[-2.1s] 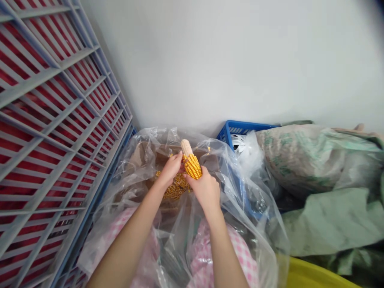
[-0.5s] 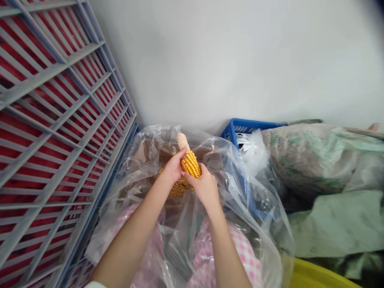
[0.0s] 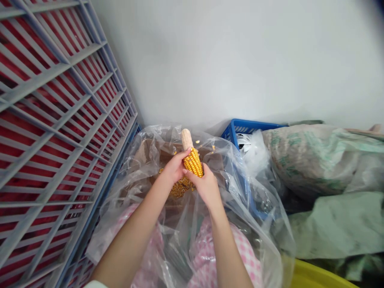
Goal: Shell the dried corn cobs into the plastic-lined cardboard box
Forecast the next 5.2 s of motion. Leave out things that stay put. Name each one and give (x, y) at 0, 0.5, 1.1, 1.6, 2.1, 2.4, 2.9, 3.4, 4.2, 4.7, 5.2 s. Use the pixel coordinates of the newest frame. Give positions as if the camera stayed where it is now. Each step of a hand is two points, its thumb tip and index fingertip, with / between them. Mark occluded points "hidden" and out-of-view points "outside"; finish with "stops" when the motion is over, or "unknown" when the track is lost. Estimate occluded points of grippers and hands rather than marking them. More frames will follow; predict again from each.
partly shelled corn cob: (191, 157) (194, 155) (194, 157) (195, 155) (207, 152) (203, 150) (204, 151) (194, 156) (198, 153) stops
left hand: (191, 150)/(196, 150) (191, 148)/(198, 147) (189, 148)/(195, 146) (183, 142)/(189, 141) (149, 135)/(177, 128) (168, 139)/(171, 151) (181, 148)/(178, 139) (192, 148)/(198, 151) (189, 151)/(192, 150) (190, 150)/(199, 148) (188, 149)/(197, 151)
right hand: (188, 171)/(192, 168) (190, 167)/(192, 164) (194, 163)/(192, 163) (195, 163)/(193, 161) (206, 159)/(204, 159) (203, 160)/(201, 158) (204, 160)/(202, 158) (197, 164)/(193, 162) (197, 160)/(195, 159) stops

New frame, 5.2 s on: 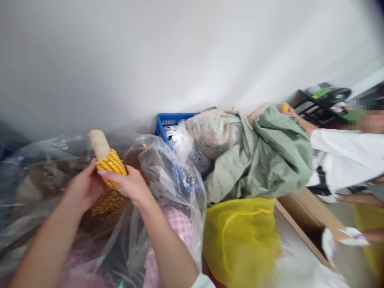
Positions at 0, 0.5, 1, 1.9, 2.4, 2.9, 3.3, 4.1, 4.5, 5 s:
partly shelled corn cob: (109, 163) (105, 168) (106, 170) (116, 163) (125, 161) (125, 163) (126, 164) (120, 166) (114, 167) (114, 169)
left hand: (99, 161)/(113, 160) (99, 163)/(111, 165) (97, 164)/(113, 168) (12, 175)/outside (59, 183)/(64, 168) (68, 201)/(76, 181) outside/(85, 187) unknown
right hand: (101, 173)/(106, 169) (100, 183)/(108, 181) (98, 184)/(109, 184) (111, 174)/(125, 176) (119, 172)/(132, 173) (121, 174)/(133, 175) (121, 176)/(132, 175) (113, 178)/(126, 178) (111, 180)/(124, 179) (111, 183)/(125, 181)

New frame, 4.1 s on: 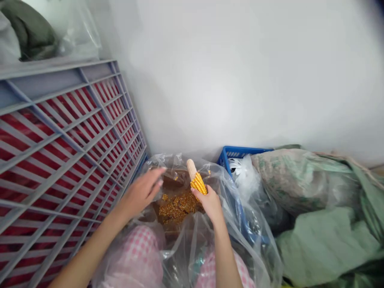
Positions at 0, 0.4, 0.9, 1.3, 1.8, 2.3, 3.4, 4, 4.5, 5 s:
partly shelled corn cob: (197, 181) (193, 180) (193, 182) (191, 181) (192, 181) (185, 180) (187, 186) (188, 186) (190, 179) (188, 182)
right hand: (193, 188)/(198, 191) (192, 189)/(197, 192) (191, 191)/(197, 193) (190, 191)/(195, 192) (190, 189)/(195, 192) (185, 192)/(192, 185) (188, 199)/(194, 191) (189, 199)/(195, 192) (189, 189)/(195, 186) (192, 186)/(190, 190)

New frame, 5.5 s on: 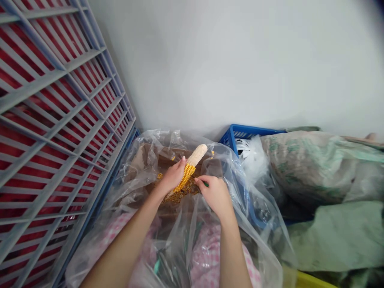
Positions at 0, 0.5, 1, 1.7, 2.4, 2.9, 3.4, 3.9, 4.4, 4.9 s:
partly shelled corn cob: (188, 170) (188, 166) (191, 170) (199, 177) (195, 186) (177, 158) (184, 154) (198, 155) (198, 154) (190, 160)
green-handled metal pick tool: (203, 183) (210, 179) (218, 175) (207, 180) (201, 176) (198, 174) (191, 168) (196, 174) (200, 172) (193, 183)
left hand: (186, 158)/(191, 162) (182, 153)/(191, 159) (183, 155)/(194, 159) (190, 162)/(200, 168) (191, 167)/(202, 188) (172, 151)/(178, 149) (153, 138)/(173, 141) (151, 140)/(157, 139) (176, 161)/(174, 148) (178, 157)/(181, 165)
right hand: (198, 178)/(196, 186) (205, 175)/(206, 177) (219, 163)/(214, 172) (240, 164)/(226, 184) (231, 170)/(223, 192) (210, 169)/(199, 175) (188, 169)/(185, 175) (198, 172)/(195, 180) (203, 170)/(203, 183) (192, 176)/(194, 187)

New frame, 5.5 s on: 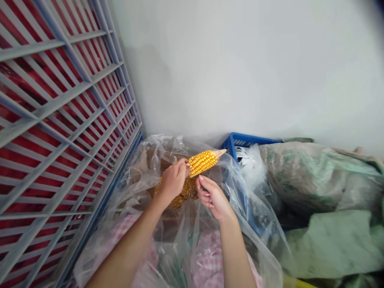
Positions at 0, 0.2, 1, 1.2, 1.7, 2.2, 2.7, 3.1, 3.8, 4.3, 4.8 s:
green-handled metal pick tool: (201, 185) (200, 183) (201, 178) (201, 178) (202, 178) stops
left hand: (183, 163)/(190, 164) (189, 163)/(191, 171) (189, 162)/(194, 169) (193, 162)/(195, 171) (194, 165)/(194, 171) (197, 165)/(197, 170) (198, 166)/(198, 170) (195, 168)/(196, 170) (198, 167)/(201, 171) (199, 172)/(202, 167) (197, 171)/(201, 168)

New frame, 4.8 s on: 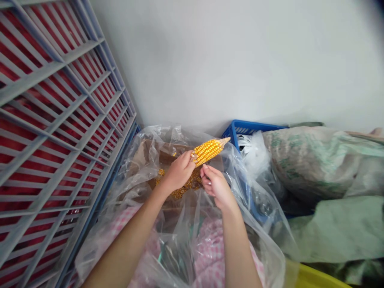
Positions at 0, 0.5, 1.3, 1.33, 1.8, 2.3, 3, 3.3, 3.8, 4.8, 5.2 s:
green-handled metal pick tool: (202, 168) (202, 168) (213, 158) (213, 158) (220, 152) (212, 151) (214, 149) (214, 151) (212, 149) (216, 153) (215, 155)
left hand: (194, 161)/(199, 158) (194, 161)/(198, 158) (199, 160)/(202, 157) (200, 161)/(202, 157) (194, 152)/(197, 157) unknown
right hand: (202, 165)/(203, 176) (202, 166)/(203, 176) (204, 166)/(204, 176) (204, 166)/(204, 176) (220, 156)/(210, 154) (200, 159)/(193, 157) (208, 159)/(198, 153) (205, 161)/(200, 154) (201, 161)/(196, 156) (204, 162)/(197, 159) (204, 163)/(197, 160)

